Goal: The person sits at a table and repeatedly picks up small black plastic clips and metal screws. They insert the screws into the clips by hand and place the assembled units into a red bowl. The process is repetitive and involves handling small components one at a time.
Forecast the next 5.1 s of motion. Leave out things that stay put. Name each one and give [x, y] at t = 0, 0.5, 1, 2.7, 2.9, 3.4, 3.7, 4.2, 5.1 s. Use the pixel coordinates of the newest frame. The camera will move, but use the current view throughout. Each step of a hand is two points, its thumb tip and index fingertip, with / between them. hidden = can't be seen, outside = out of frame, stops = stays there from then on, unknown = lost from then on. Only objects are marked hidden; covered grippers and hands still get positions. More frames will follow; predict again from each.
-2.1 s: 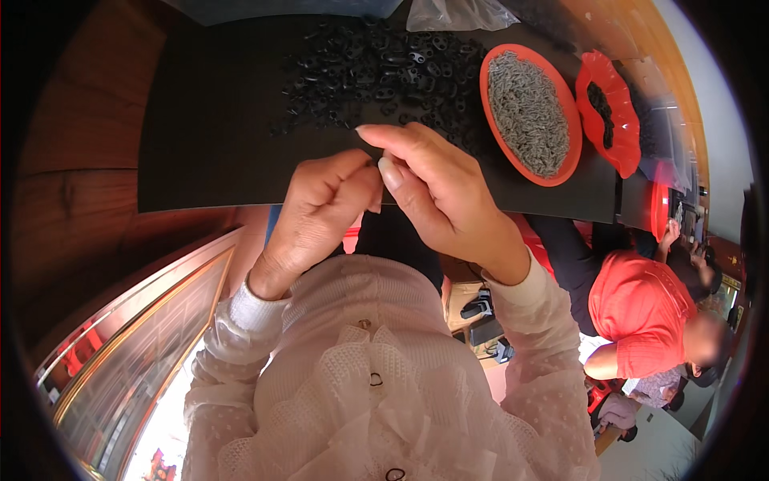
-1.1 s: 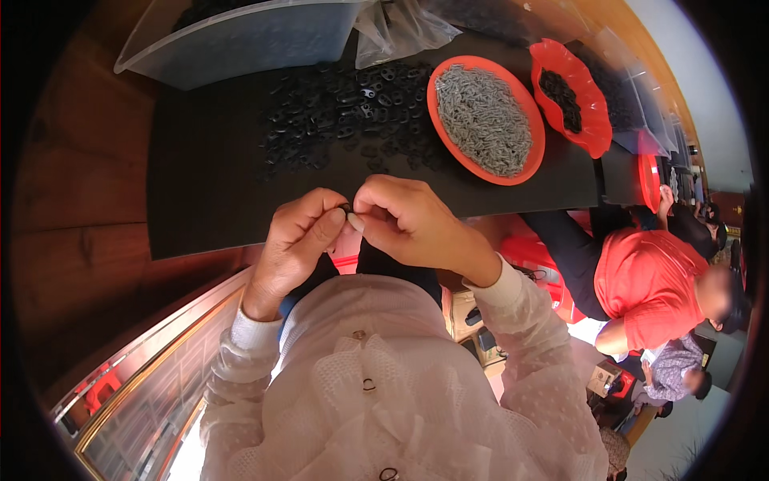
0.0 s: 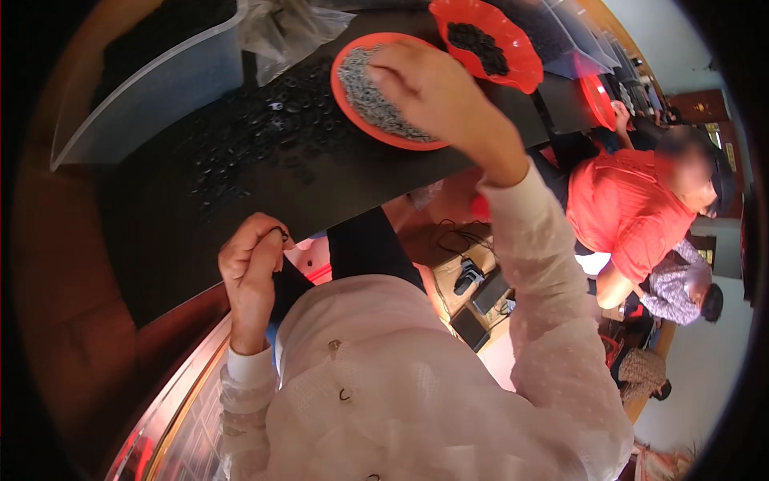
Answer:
small black plastic clip lever: [284, 234] [282, 229] [279, 224] [279, 216] [284, 220] [286, 216] [285, 218] [284, 220] [271, 214]
small spring-like metal screw: hidden hidden hidden [269, 210] [276, 210] [292, 209] [291, 210] [290, 211] [274, 205]
left hand: [270, 234]/[284, 235] [275, 229]/[286, 237] [266, 223]/[279, 224] [272, 220]/[281, 226] [280, 225]/[283, 229] [284, 223]/[285, 227] [284, 224]/[284, 226] [281, 227]/[288, 231] [262, 218]/[272, 219]
right hand: [376, 75]/[374, 66] [399, 94]/[404, 92] [401, 81]/[411, 83] [270, 204]/[280, 196] [277, 210]/[284, 204] [295, 127]/[287, 124] [276, 152]/[279, 139] [279, 153]/[273, 145] [274, 175]/[284, 188]

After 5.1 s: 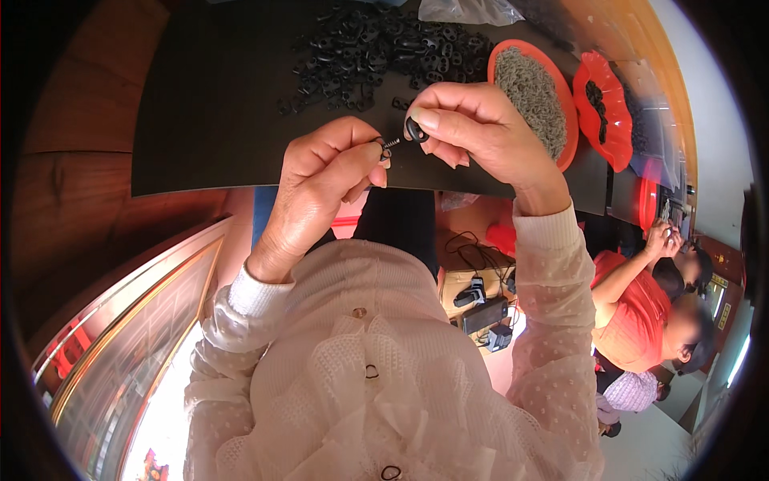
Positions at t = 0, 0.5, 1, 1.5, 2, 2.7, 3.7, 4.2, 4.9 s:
small black plastic clip lever: [383, 150] [404, 181] [397, 163] [389, 152] [393, 159] [393, 156] [392, 159] [395, 159] [401, 151]
small spring-like metal screw: [393, 143] [415, 177] [410, 163] [399, 145] [402, 155] hidden hidden hidden hidden
black plastic clip body: [415, 130] [391, 135] [403, 131] [415, 126] [414, 151] [402, 149] [398, 159] [401, 157] [408, 149]
left hand: [371, 149]/[382, 156] [385, 181]/[399, 187] [385, 161]/[401, 166] [373, 148]/[387, 158] [387, 156]/[394, 167] [383, 151]/[394, 166] [381, 145]/[390, 165] [382, 145]/[392, 163] [392, 141]/[400, 161]
right hand: [418, 115]/[412, 132] [398, 129]/[392, 136] [387, 119]/[382, 118] [422, 121]/[426, 144] [417, 140]/[427, 156] [401, 139]/[426, 152] [390, 174]/[411, 146] [391, 182]/[418, 144] [405, 170]/[417, 175]

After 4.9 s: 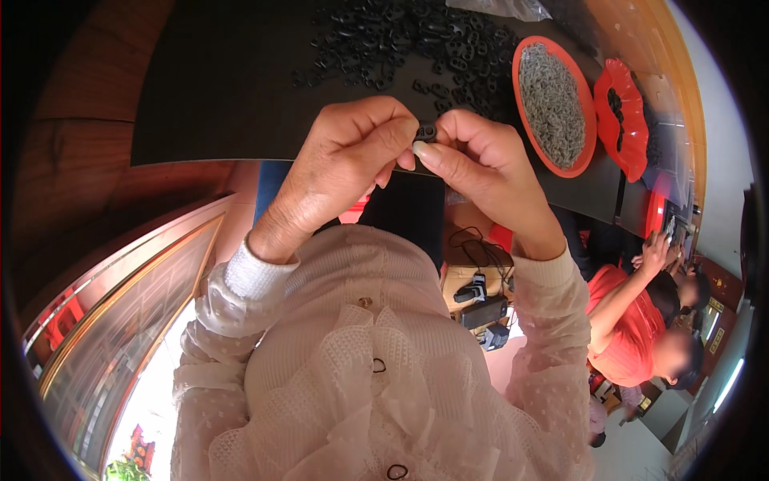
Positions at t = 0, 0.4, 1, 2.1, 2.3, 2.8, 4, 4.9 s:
small black plastic clip lever: [419, 133] [416, 132] hidden hidden [424, 165] hidden hidden hidden
black plastic clip body: [427, 132] [424, 133] [417, 151] [417, 164] [429, 163] hidden hidden hidden
left hand: [411, 121]/[417, 144] [406, 122]/[411, 148] [402, 164]/[392, 166] [399, 161]/[391, 182] [408, 165]/[409, 177] outside outside [466, 458]/[476, 466]
right hand: [422, 154]/[434, 161] [410, 162]/[441, 135] [392, 181]/[438, 155] [403, 178]/[436, 170] [447, 164]/[446, 167] [653, 133]/[648, 131] [420, 68]/[410, 37] [409, 94]/[405, 72]

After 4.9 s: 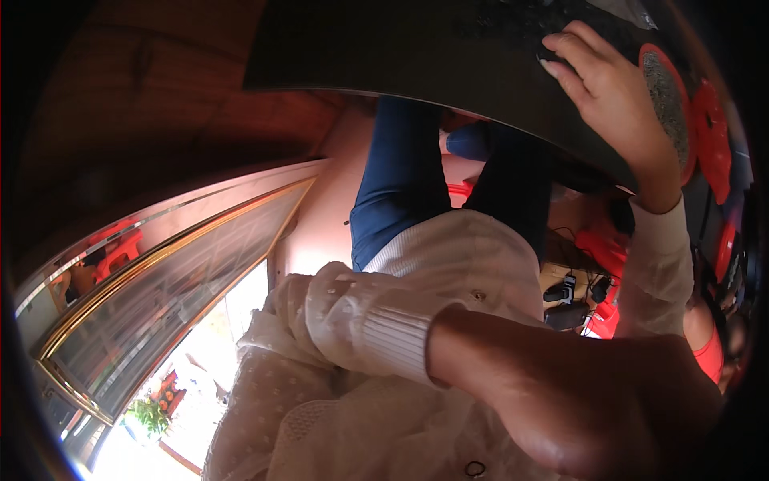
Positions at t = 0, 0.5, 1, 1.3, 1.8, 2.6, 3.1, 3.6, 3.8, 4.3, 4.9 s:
small black plastic clip lever: [547, 55] hidden hidden hidden hidden hidden [537, 86] [532, 89] [534, 90] [532, 87] [525, 83]
left hand: [612, 451]/[620, 459] [537, 138]/[546, 146] [524, 55]/[538, 87] [482, 48]/[514, 52] [535, 85]/[555, 77] [509, 110]/[527, 118] [533, 86]/[529, 108] [525, 89]/[518, 110] [529, 88]/[526, 109] [525, 82]/[525, 105] [520, 73]/[520, 94]
right hand: [556, 63]/[552, 41] [552, 53]/[559, 48] [545, 120]/[569, 94] [561, 121]/[570, 108] [573, 132]/[568, 121] [558, 138]/[579, 134] [671, 116]/[676, 109] [661, 105]/[664, 110] [651, 99]/[656, 105] [663, 99]/[665, 109] [671, 111]/[670, 113]

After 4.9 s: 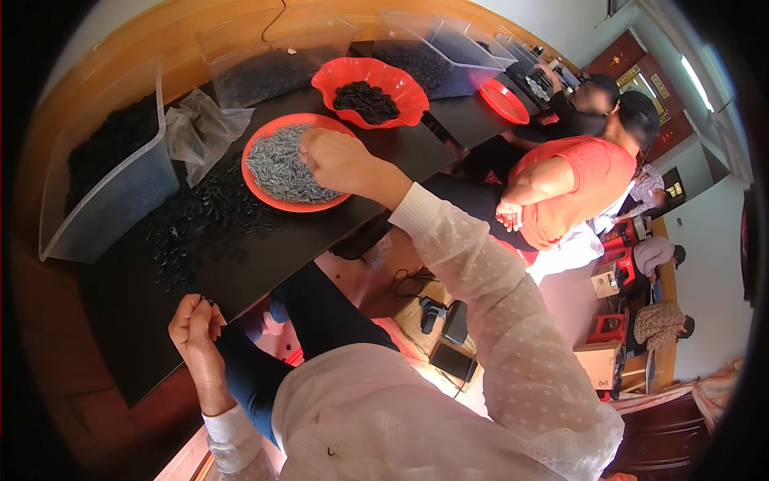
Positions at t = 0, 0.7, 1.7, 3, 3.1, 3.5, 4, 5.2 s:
right hand: [306, 158]/[311, 156] [292, 156]/[296, 159] [304, 147]/[306, 144] [289, 162]/[297, 158] [295, 159]/[302, 156] stops

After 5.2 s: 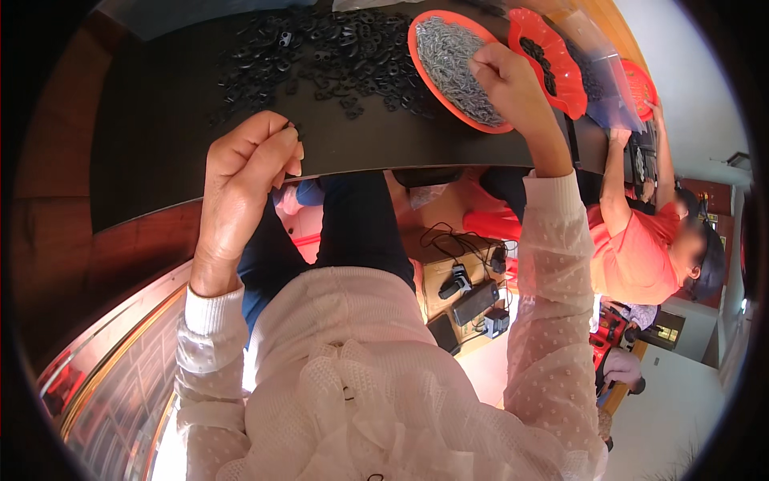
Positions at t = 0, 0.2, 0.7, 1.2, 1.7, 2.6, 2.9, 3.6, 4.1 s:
small black plastic clip lever: [294, 129] [294, 126] [299, 129] [297, 140] [294, 141] [289, 160] [288, 153] [296, 151] [304, 154]
small spring-like metal screw: hidden hidden [305, 119] [303, 127] [300, 134] hidden hidden hidden [314, 149]
left hand: [287, 130]/[298, 153] [285, 130]/[298, 151] [290, 131]/[304, 151] [290, 143]/[303, 159] [288, 145]/[298, 167] [275, 154]/[288, 177] [282, 150]/[294, 172] [290, 154]/[295, 178] [295, 158]/[300, 180]
right hand: [472, 63]/[474, 64] [414, 75]/[417, 75] [305, 109]/[320, 111] [292, 123]/[313, 126] [307, 132]/[312, 128] [287, 142]/[309, 141] [286, 134]/[312, 139] [300, 143]/[314, 145] [348, 66]/[344, 56]

